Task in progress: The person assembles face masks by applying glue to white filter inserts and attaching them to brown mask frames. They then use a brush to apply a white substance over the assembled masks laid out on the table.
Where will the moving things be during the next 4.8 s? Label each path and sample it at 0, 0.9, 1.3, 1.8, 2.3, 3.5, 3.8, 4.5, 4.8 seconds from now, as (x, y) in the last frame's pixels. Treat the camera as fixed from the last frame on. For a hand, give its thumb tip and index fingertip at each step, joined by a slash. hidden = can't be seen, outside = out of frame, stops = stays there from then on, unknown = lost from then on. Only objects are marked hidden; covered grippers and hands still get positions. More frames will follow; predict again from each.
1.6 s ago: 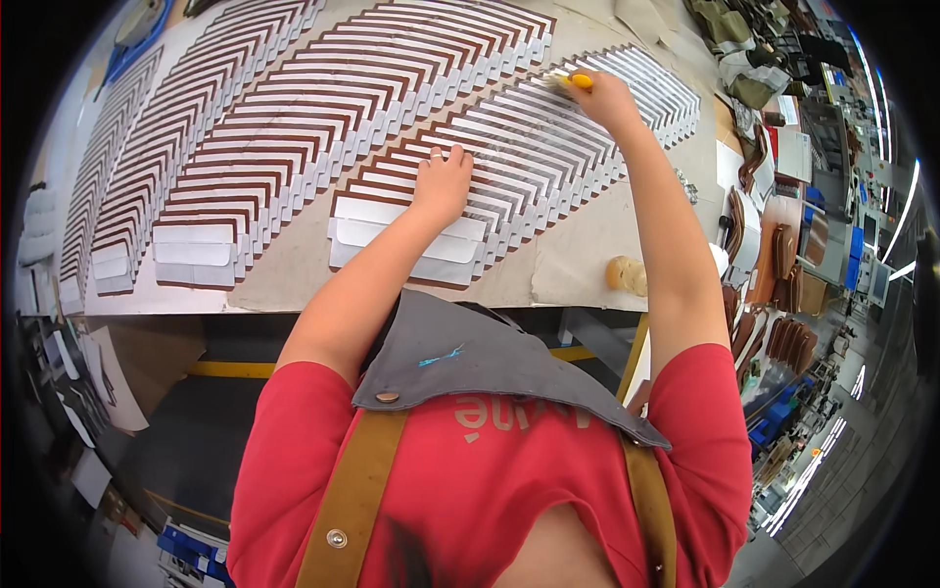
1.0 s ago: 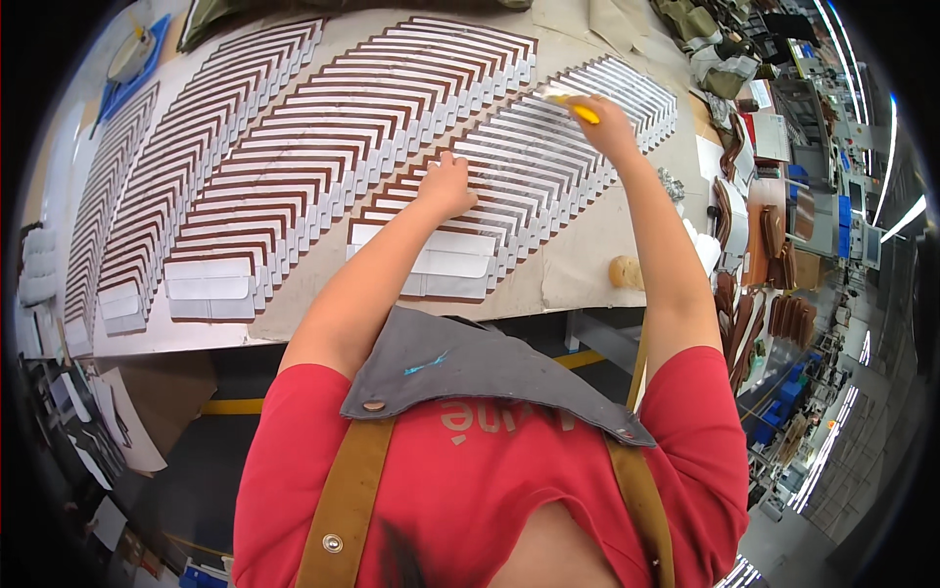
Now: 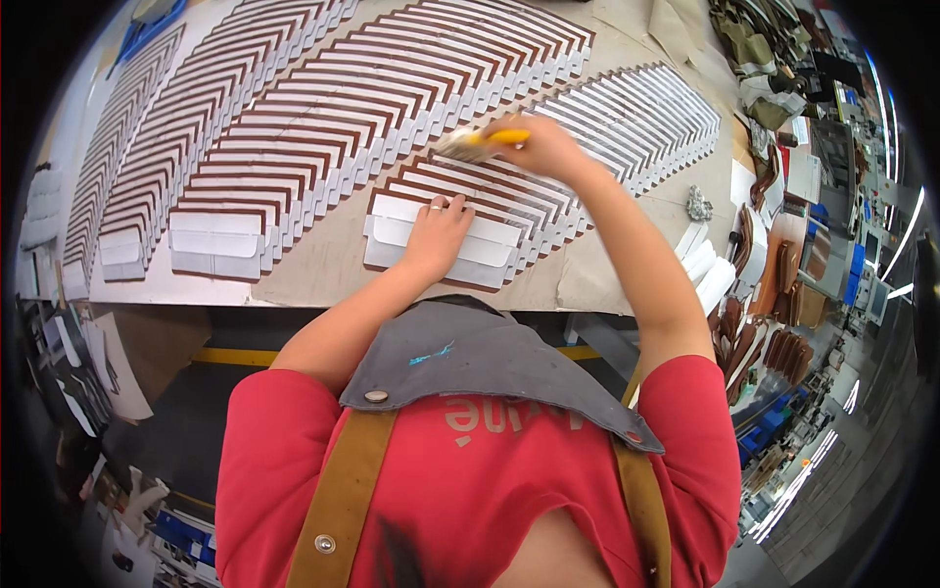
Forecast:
yellow-handled glue brush: (486, 141) (486, 173) (484, 159) (537, 168) (460, 212) (421, 168) (497, 181) (535, 160) (536, 146)
left hand: (452, 231)/(467, 209) (459, 232)/(469, 212) (460, 230)/(464, 214) (450, 228)/(460, 207) (439, 254)/(450, 241) stops
right hand: (493, 149)/(486, 137) (483, 179)/(487, 173) (487, 164)/(491, 158) (539, 179)/(542, 168) (470, 226)/(468, 217) (426, 174)/(426, 168) (500, 194)/(500, 186) (544, 160)/(543, 155) (538, 137)/(549, 143)

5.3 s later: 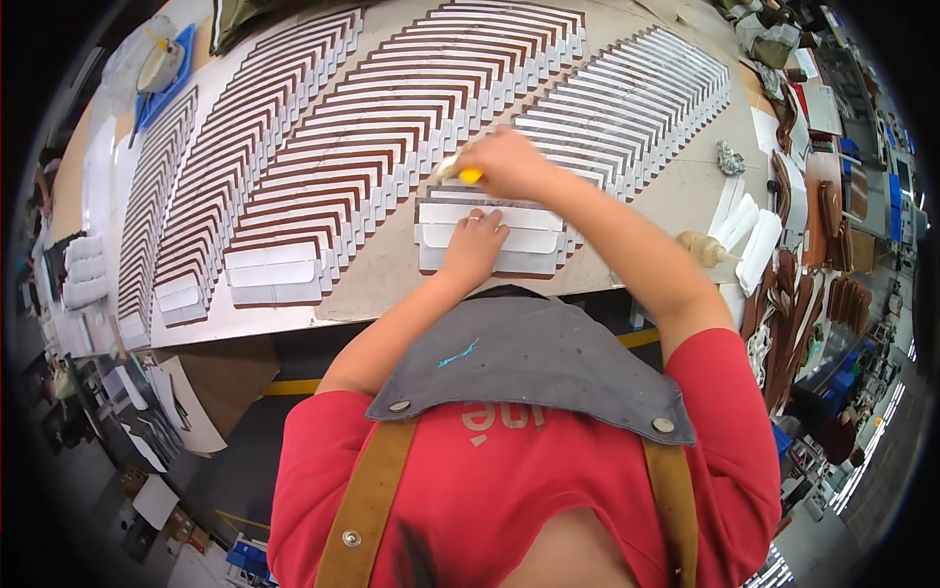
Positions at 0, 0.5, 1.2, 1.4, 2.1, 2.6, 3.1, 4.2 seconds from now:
yellow-handled glue brush: (460, 172) (572, 94) (547, 122) (608, 91) (622, 69) (659, 48) (682, 46) (710, 54)
left hand: (487, 247)/(498, 233) (490, 246)/(497, 232) (496, 245)/(498, 229) (502, 228)/(500, 211) (549, 147)/(542, 142) (595, 106)/(592, 101) (616, 90)/(617, 85) (612, 87)/(615, 85)
right hand: (482, 182)/(465, 176) (578, 104)/(569, 96) (561, 130)/(550, 125) (604, 104)/(601, 95) (639, 85)/(624, 72) (665, 57)/(662, 50) (689, 56)/(683, 50) (713, 61)/(712, 54)

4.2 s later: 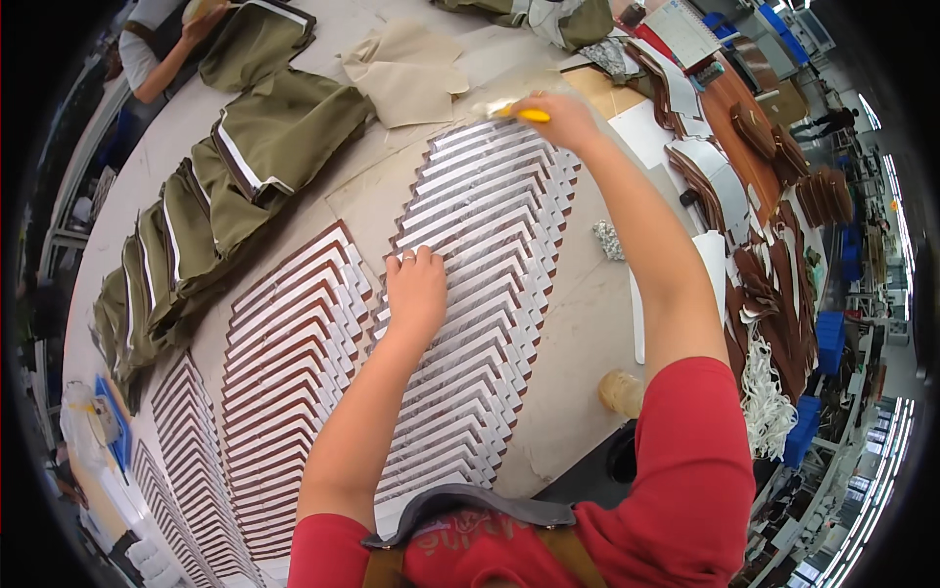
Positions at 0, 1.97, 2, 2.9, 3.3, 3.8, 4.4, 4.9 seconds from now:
yellow-handled glue brush: (513, 112) (566, 122) (559, 136) (503, 135) (484, 201) (547, 180) (522, 233) (456, 203)
left hand: (429, 277)/(431, 270) (428, 278)/(430, 270) (427, 278)/(430, 270) (429, 277)/(430, 270) (432, 270)/(431, 264) (441, 328)/(444, 311) (437, 351)/(439, 337) (441, 347)/(441, 333)
right hand: (521, 118)/(514, 108) (559, 134)/(558, 130) (556, 141)/(554, 137) (503, 141)/(507, 138) (488, 195)/(496, 188) (547, 183)/(548, 174) (525, 238)/(521, 233) (450, 207)/(457, 198)

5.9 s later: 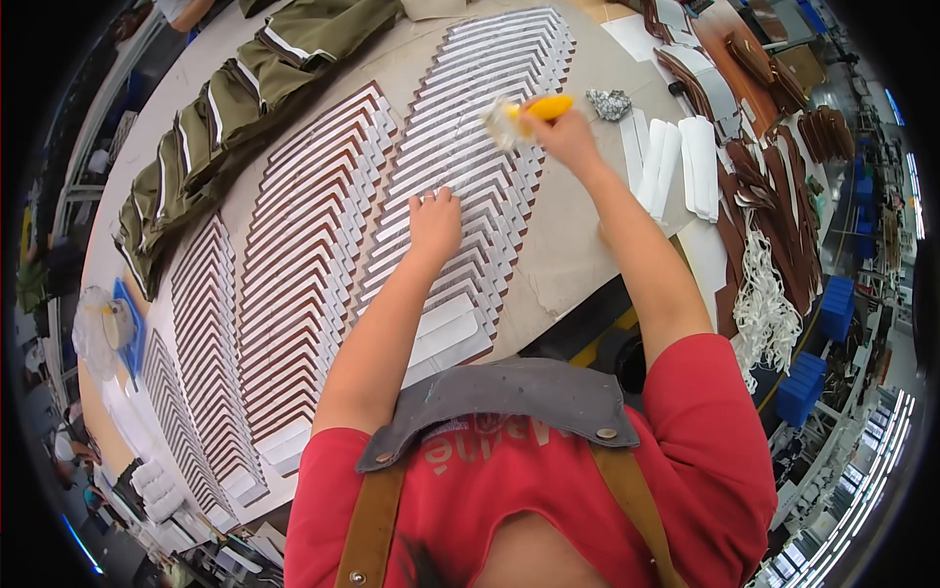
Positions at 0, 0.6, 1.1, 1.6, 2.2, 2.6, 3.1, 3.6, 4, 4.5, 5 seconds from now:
yellow-handled glue brush: (524, 113) (539, 146) (539, 156) (483, 255) (473, 295) (530, 238) (392, 264) (263, 370) (221, 384) (152, 371) (110, 362)
left hand: (448, 217)/(450, 210) (444, 220)/(447, 208) (435, 270)/(438, 254) (439, 342)/(444, 323) (438, 340)/(442, 327) (425, 337)/(417, 329) (394, 401)/(391, 410) (325, 439)/(327, 449) (316, 482)/(323, 491) (305, 498)/(307, 502) (297, 505)/(305, 508)
right hand: (522, 115)/(524, 112) (534, 144)/(533, 137) (538, 154)/(537, 147) (492, 238)/(491, 229) (488, 274)/(486, 263) (545, 198)/(532, 203) (423, 204)/(419, 218) (308, 301)/(301, 314) (250, 318)/(249, 326) (161, 322)/(164, 332) (104, 339)/(107, 319)

